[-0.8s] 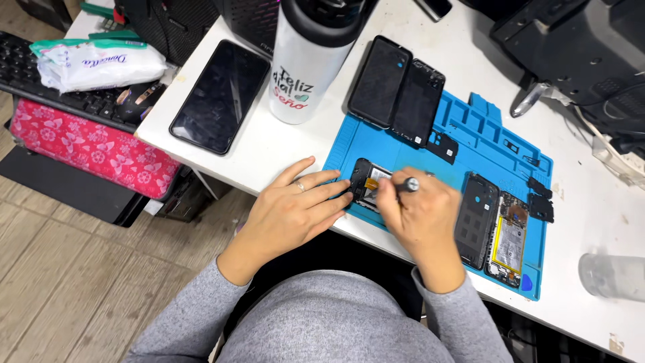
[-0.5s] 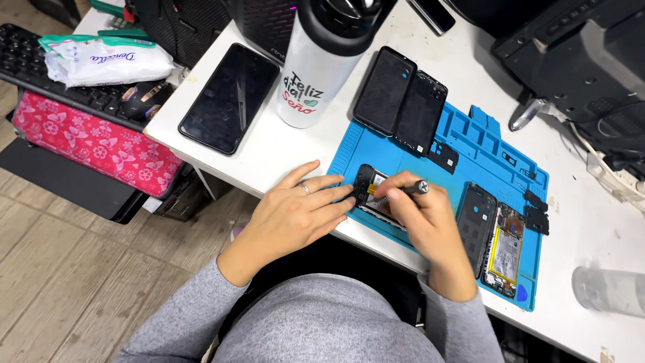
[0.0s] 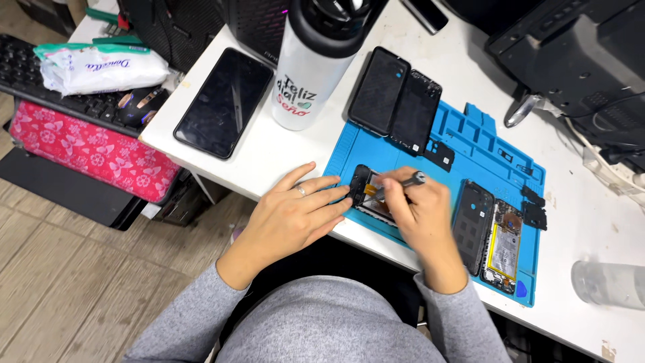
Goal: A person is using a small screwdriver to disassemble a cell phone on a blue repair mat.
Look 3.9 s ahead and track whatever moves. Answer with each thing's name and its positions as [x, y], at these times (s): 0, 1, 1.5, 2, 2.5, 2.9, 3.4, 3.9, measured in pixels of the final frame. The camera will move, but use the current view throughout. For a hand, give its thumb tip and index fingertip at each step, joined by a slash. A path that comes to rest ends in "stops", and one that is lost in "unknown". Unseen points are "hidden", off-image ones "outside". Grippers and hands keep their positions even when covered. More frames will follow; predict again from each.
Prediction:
small black precision screwdriver: [403, 184] [395, 200] [399, 182] [392, 191] [498, 262] [508, 279] [504, 283] [502, 278]
left hand: [345, 218]/[351, 205] [346, 216]/[352, 205] [345, 215]/[352, 204] [346, 215]/[350, 205] [352, 215]/[362, 203] [449, 148]/[444, 145] [449, 120]/[446, 132] [473, 128]/[473, 131]
right hand: [386, 173]/[377, 190] [386, 198]/[371, 198] [375, 180]/[368, 176] [371, 185]/[384, 194] [493, 252]/[477, 238] [509, 271]/[494, 256] [504, 275]/[489, 263] [506, 272]/[488, 259]

